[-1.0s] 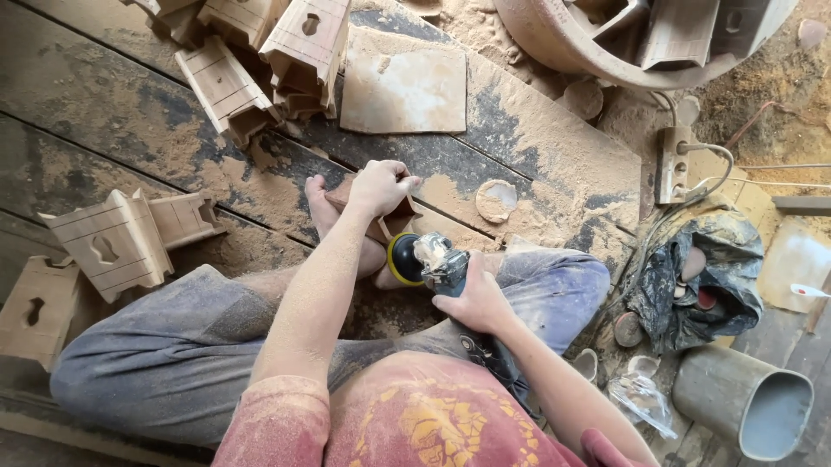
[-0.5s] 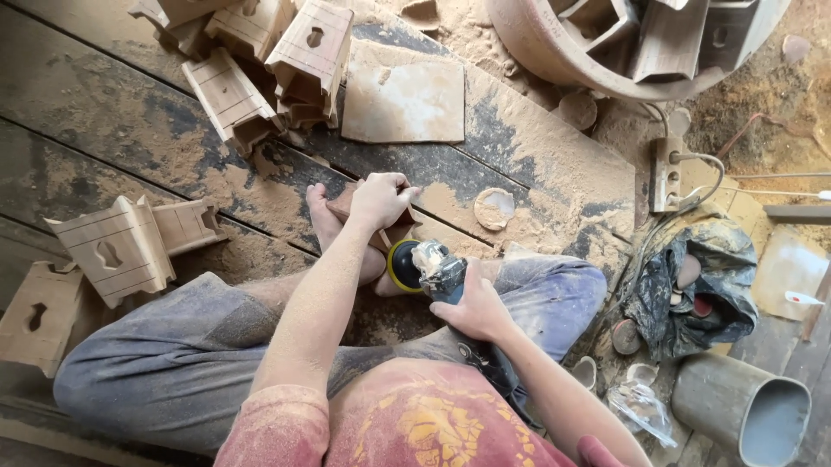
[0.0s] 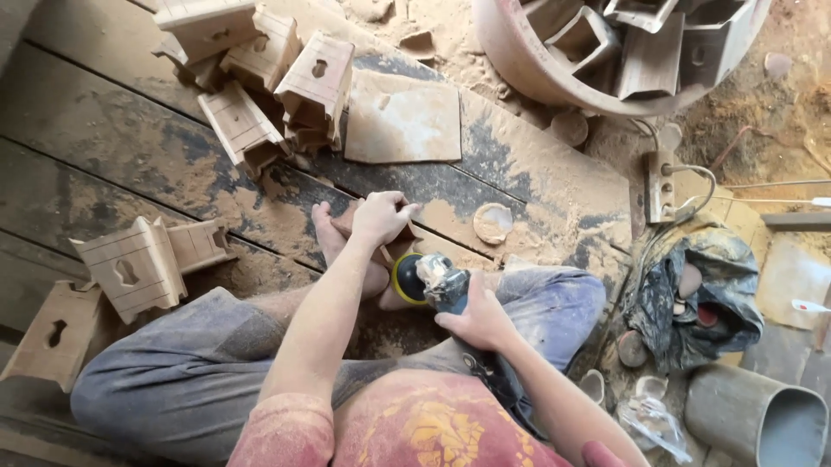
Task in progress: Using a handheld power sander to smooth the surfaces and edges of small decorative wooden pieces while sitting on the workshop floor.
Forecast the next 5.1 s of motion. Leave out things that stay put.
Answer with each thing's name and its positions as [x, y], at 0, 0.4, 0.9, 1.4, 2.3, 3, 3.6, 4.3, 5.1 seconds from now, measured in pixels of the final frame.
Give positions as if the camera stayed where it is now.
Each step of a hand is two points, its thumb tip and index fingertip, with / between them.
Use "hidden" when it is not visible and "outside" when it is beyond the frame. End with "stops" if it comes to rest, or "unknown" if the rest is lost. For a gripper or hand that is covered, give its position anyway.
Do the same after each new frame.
handheld power sander with yellow disc: [445, 287] [497, 281] [496, 288] [504, 280] [483, 271] [486, 270] [486, 273] [488, 291] [479, 292]
hollow carved wooden piece: [383, 236] [380, 246] [385, 248] [286, 218] [76, 272] [55, 273] stops
hollow carved wooden piece with grooves: [243, 126] [243, 126] [243, 126] [243, 126] [243, 126] [231, 116] [234, 176] [369, 238] [376, 244]
left hand: [418, 206]/[410, 213] [395, 253]/[339, 205] [360, 278]/[384, 222] [291, 224]/[229, 183] [46, 247]/[31, 264] [262, 126]/[184, 94] [188, 169]/[173, 151] [384, 214]/[384, 213] [373, 225]/[382, 213]
right hand: [438, 320]/[467, 287] [485, 310]/[519, 282] [484, 312]/[513, 283] [492, 307]/[524, 282] [470, 301]/[506, 273] [471, 301]/[510, 269] [474, 303]/[504, 277] [477, 322]/[508, 293] [468, 319]/[495, 287]

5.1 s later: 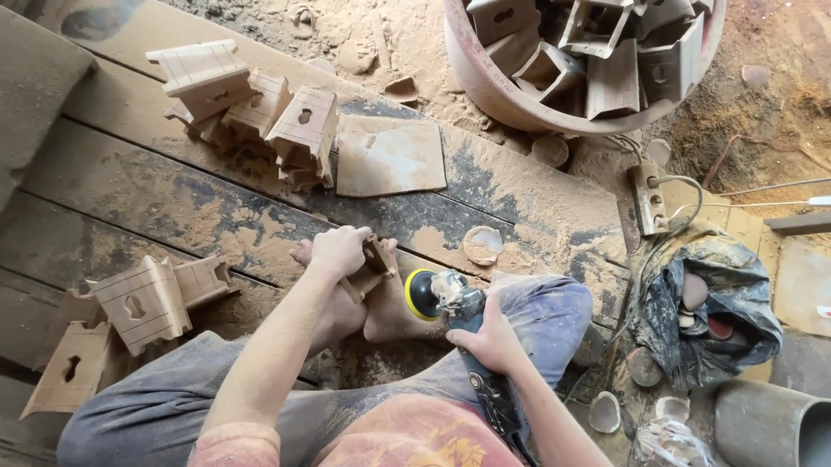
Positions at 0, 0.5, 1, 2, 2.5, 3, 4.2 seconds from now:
handheld power sander with yellow disc: [461, 306] [451, 291] [436, 288] [445, 282] [435, 289] stops
left hand: [359, 250]/[369, 238] [389, 233]/[394, 234] [391, 230]/[395, 237] [392, 233]/[397, 234] stops
right hand: [450, 332]/[479, 301] [443, 322]/[471, 289] [430, 319]/[458, 280] [434, 308]/[464, 279] [425, 318]/[457, 289] [422, 318]/[452, 287] [428, 314]/[456, 281]

